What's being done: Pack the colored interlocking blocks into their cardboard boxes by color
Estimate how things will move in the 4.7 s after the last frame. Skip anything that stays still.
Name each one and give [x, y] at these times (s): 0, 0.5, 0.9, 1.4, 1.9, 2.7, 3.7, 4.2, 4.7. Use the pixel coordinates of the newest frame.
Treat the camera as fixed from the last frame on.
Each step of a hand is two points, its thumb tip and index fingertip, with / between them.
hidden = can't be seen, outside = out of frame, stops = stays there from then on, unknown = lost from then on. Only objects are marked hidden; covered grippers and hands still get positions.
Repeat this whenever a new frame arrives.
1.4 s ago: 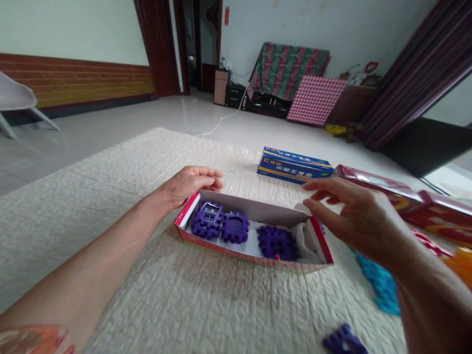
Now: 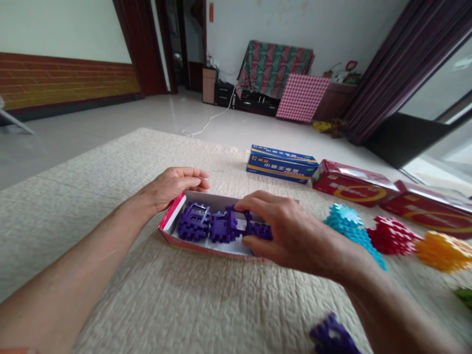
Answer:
purple square frame block: [238, 220] [221, 228] stops
purple arch cutout block: [332, 334] [332, 334] [332, 334] [332, 334] [332, 334] [346, 343] [246, 219] [277, 233] [272, 239]
right hand: [250, 235]/[237, 218] [219, 233]/[207, 223] [207, 230]/[194, 231] [308, 229]/[298, 223] outside/[321, 313] outside/[334, 333] [235, 229]/[232, 216] [275, 239]/[268, 227] [274, 246]/[265, 230]

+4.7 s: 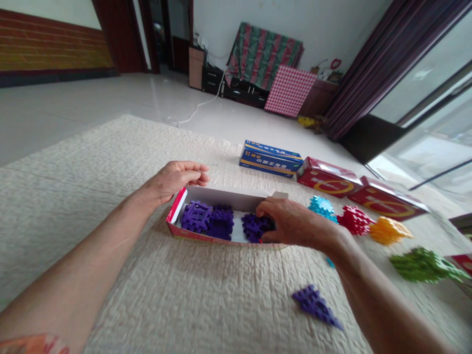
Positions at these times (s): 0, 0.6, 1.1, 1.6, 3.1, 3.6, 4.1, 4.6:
right hand: [266, 232]/[259, 219] [264, 221]/[263, 217] [264, 219]/[262, 217] [270, 218]/[263, 217] [262, 208]/[264, 211] [256, 220]/[258, 224] [333, 314]/[321, 284] [325, 318]/[316, 299]

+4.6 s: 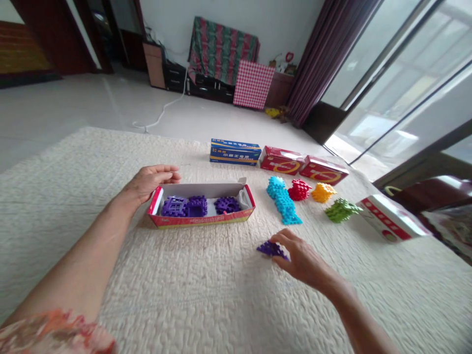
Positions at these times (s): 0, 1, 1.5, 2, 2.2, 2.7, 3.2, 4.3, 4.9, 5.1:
purple triangle block: [272, 249] [230, 203] [229, 204] [229, 204] [229, 204] hidden hidden hidden hidden hidden
purple open triangle block: hidden [266, 245] [266, 245] [268, 235] [246, 200] [232, 204] stops
left hand: [175, 177]/[178, 171] [175, 175]/[179, 171] [175, 175]/[179, 171] [176, 175]/[179, 172] [176, 175]/[179, 172] [176, 175]/[179, 171] [172, 170]/[173, 166] [170, 172]/[175, 168] [168, 170]/[173, 166] [155, 166]/[159, 162]
right hand: [278, 256]/[271, 246] [236, 206]/[229, 198] [272, 250]/[262, 232] [268, 238]/[262, 232] [246, 207]/[240, 199] [240, 199]/[233, 192] [242, 198]/[237, 197] [202, 198]/[200, 199] [209, 186]/[207, 186] [244, 167]/[245, 164]

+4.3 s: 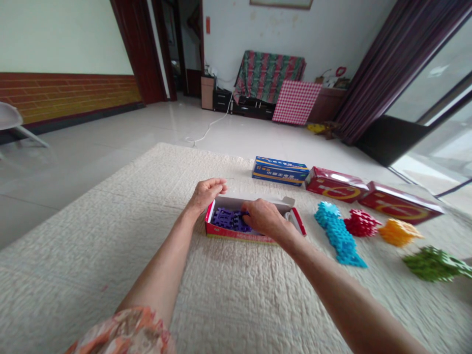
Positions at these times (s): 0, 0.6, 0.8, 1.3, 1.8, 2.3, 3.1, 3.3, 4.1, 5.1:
red and green cardboard box: [249, 224] [249, 224] [249, 224] [253, 219] [258, 217] [258, 222] [260, 228] stops
left hand: [224, 186]/[226, 183] [222, 185]/[225, 181] [212, 180]/[215, 176] [213, 184]/[209, 179] [214, 186]/[211, 173] [220, 194]/[218, 186] [211, 204]/[214, 195] [212, 211]/[218, 198] [216, 216]/[218, 203] [219, 209]/[221, 207]
right hand: [248, 214]/[245, 214] [259, 205]/[256, 204] [297, 190]/[296, 187] [299, 197]/[288, 201] [315, 198]/[307, 194] [308, 206]/[301, 200] [315, 224]/[306, 210] [311, 229]/[305, 213] [305, 232]/[302, 219] [307, 229]/[299, 226]

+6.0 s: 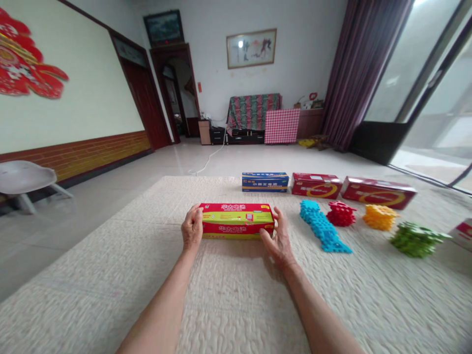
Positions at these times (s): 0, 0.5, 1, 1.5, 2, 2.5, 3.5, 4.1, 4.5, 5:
red and green cardboard box: [235, 220] [228, 209] [214, 187] stops
blue cardboard box: [265, 182] [265, 182] [265, 182] [265, 182] [265, 182] [264, 181] [271, 188] [269, 235] stops
left hand: [200, 210]/[203, 208] [202, 200]/[194, 195] [194, 186]/[186, 184] [196, 191]/[192, 188] [206, 195]/[206, 190] [252, 183]/[257, 180] [254, 191]/[259, 193] [252, 239]/[258, 242] [253, 239]/[257, 236] [252, 238]/[256, 235]
right hand: [263, 228]/[274, 209] [251, 217]/[256, 206] [234, 197]/[238, 187] [236, 208]/[238, 195] [238, 203]/[238, 194] [270, 189]/[267, 179] [282, 191]/[279, 192] [288, 237]/[285, 239] [291, 237]/[288, 220] [290, 233]/[286, 224]

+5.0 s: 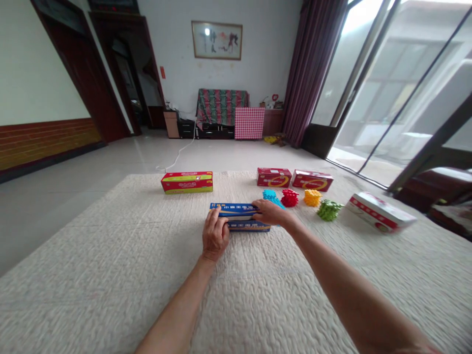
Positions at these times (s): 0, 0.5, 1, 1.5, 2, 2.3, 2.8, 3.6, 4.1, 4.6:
left hand: [225, 224]/[228, 221] [224, 225]/[228, 223] [224, 225]/[228, 222] [224, 227]/[229, 223] [224, 227]/[229, 221] [225, 225]/[229, 220] [226, 208]/[229, 200] [207, 204]/[217, 199] [212, 206]/[224, 201] [207, 202]/[218, 199]
right hand: [254, 216]/[251, 210] [255, 206]/[255, 203] [262, 185]/[261, 185] [258, 178]/[259, 177] [255, 189]/[255, 192] [255, 208]/[255, 194] [259, 210]/[254, 198] [277, 208]/[274, 205] [270, 208]/[267, 204] [263, 202]/[260, 197]

